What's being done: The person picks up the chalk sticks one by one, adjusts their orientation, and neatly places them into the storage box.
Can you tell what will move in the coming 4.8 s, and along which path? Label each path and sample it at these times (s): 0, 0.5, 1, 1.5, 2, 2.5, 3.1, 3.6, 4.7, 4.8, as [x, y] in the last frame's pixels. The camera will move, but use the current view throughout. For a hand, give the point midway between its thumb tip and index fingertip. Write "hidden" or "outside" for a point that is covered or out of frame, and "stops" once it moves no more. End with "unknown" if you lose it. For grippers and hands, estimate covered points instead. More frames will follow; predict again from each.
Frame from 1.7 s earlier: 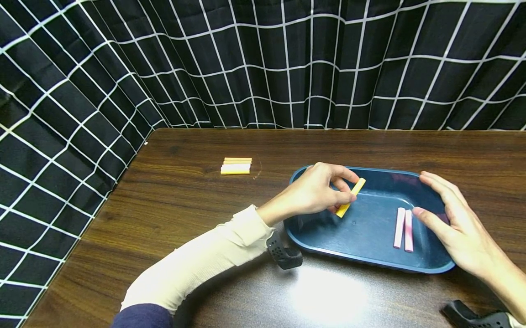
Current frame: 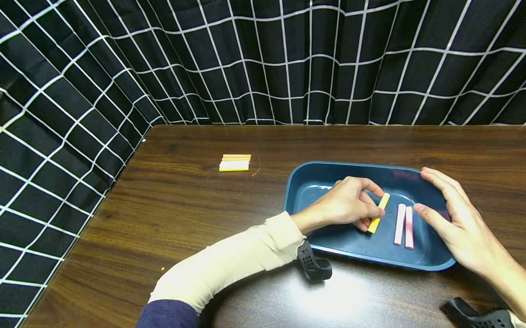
yellow chalk stick: [379, 213] [389, 221] stops
left hand: [384, 203] [386, 207] [389, 206] [379, 191] [358, 172] [332, 159] [300, 152] [284, 157] [260, 164] [259, 164]

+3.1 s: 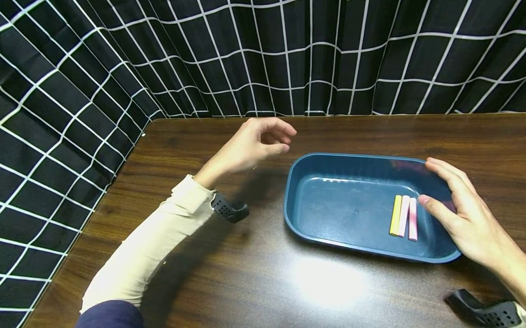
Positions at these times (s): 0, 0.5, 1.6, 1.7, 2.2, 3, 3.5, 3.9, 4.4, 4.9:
yellow chalk stick: [235, 163] [235, 163] [235, 163] [235, 163] [235, 163] [237, 164] [235, 167] [235, 170] [238, 171] [246, 169]
left hand: [301, 144] [285, 150] [261, 157] [260, 157] [255, 159] [255, 163] [252, 167] [252, 168] [256, 170] [263, 167]

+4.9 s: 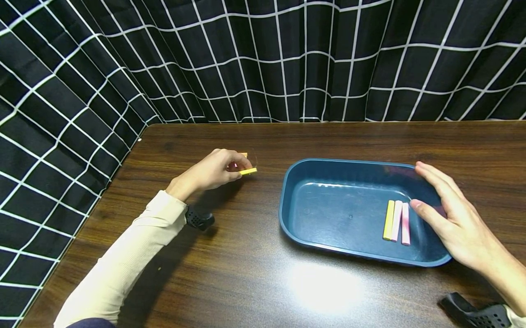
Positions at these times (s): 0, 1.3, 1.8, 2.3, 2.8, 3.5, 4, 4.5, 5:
yellow chalk stick: [242, 173] [272, 166] [287, 169] [308, 175] [323, 181] [342, 188] [352, 195] [366, 199] [373, 201]
left hand: [259, 172] [285, 164] [301, 167] [319, 172] [331, 178] [348, 184] [360, 187] [373, 191] [379, 194]

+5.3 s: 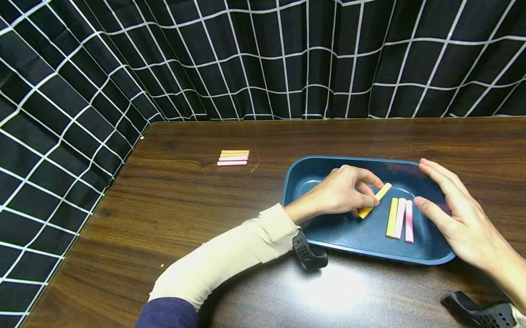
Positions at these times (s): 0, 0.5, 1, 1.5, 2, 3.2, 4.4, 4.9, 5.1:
yellow chalk stick: [375, 200] [374, 204] [386, 214] stops
left hand: [381, 194] [379, 196] [382, 196] [378, 194] [362, 187] [319, 173] [275, 165] [264, 164] [260, 163]

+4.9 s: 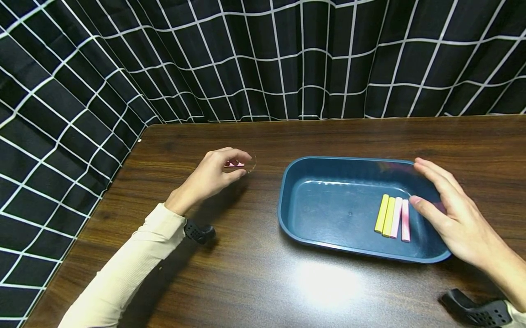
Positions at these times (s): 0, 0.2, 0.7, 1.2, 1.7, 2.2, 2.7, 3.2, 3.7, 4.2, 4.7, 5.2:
pink chalk stick: [230, 165] [230, 165] [230, 165] [231, 165] [231, 168] [232, 173] [235, 173] [245, 173] [250, 173] [257, 172] [271, 174] [289, 178]
left hand: [261, 165] [257, 164] [252, 165] [250, 167] [250, 169] [250, 172] [252, 172] [262, 170] [267, 170] [275, 171] [286, 173] [303, 177]

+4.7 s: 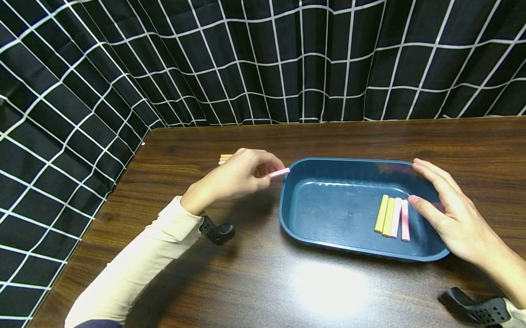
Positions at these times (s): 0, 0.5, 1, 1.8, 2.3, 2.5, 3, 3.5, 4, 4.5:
pink chalk stick: [272, 175] [289, 179] [303, 183] [326, 190] [340, 193] [344, 195] [354, 198] [359, 201] [366, 208] [370, 213]
left hand: [286, 174] [303, 177] [314, 181] [337, 185] [350, 185] [355, 185] [364, 188] [366, 195] stops

